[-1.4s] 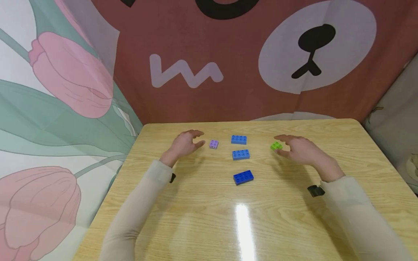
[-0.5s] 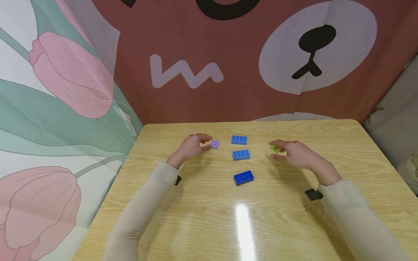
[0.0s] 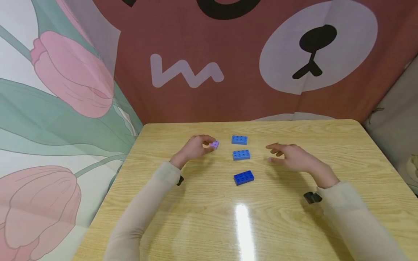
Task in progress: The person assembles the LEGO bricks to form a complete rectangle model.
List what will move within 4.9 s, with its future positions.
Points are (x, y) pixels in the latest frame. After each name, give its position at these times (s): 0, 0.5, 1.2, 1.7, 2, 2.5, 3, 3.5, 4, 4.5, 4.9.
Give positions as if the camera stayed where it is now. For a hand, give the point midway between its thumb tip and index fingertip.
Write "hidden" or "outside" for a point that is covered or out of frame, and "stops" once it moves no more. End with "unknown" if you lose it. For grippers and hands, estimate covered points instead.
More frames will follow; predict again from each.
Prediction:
dark blue 2x4 LEGO brick: (244, 178) (244, 178) (244, 178) (244, 178) (244, 178) (244, 178) (244, 177) (244, 176) (248, 172) (253, 167) (255, 163)
left hand: (217, 145) (224, 148) (231, 153) (234, 153) (235, 154) (237, 153) (239, 154) (238, 155) (235, 156) (233, 157) (232, 158)
right hand: (269, 153) (266, 157) (261, 163) (256, 168) (254, 170) (251, 173) (251, 175) (252, 175) (256, 171) (260, 167) (263, 164)

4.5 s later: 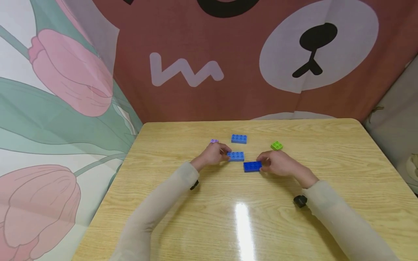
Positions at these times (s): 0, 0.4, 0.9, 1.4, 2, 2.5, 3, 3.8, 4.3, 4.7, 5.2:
right hand: (260, 166) (263, 163) (262, 160) (260, 159) (258, 153) (252, 144) (250, 138) (247, 135) (245, 136) (243, 137) (243, 139)

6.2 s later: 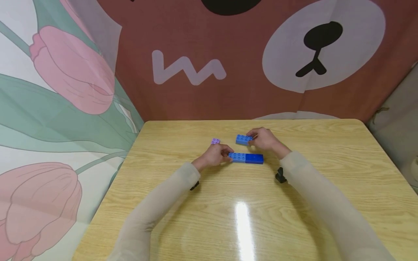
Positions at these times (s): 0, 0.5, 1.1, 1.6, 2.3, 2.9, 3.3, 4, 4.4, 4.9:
light blue 2x4 LEGO brick: (244, 140) (244, 140) (245, 145) (246, 150) (246, 154) stops
right hand: (249, 139) (249, 140) (250, 145) (250, 150) (252, 154) stops

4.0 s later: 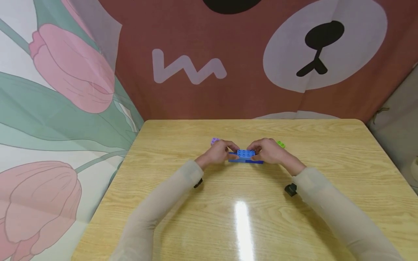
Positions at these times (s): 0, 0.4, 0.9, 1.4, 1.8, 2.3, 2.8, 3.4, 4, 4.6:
right hand: (251, 155) (251, 154) (253, 155) (253, 155) (252, 154) (252, 154) (253, 154) (257, 148) (266, 143) (275, 140)

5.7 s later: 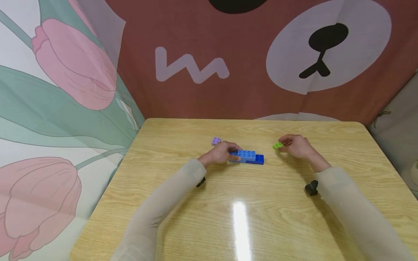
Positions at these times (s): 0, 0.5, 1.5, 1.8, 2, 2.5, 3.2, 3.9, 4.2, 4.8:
lime green 2x2 LEGO brick: (278, 146) (279, 146) (275, 146) (272, 148) (271, 149) (266, 150) (262, 155) stops
right hand: (280, 145) (280, 146) (277, 146) (274, 148) (272, 148) (267, 150) (263, 154) (261, 155) stops

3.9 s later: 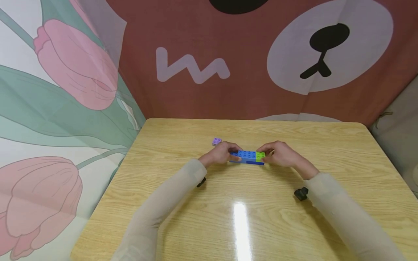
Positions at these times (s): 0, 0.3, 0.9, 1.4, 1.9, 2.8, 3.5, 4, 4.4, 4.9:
left hand: (245, 157) (245, 157) (244, 157) (244, 156) (240, 151) (222, 139) (220, 141) (221, 144) stops

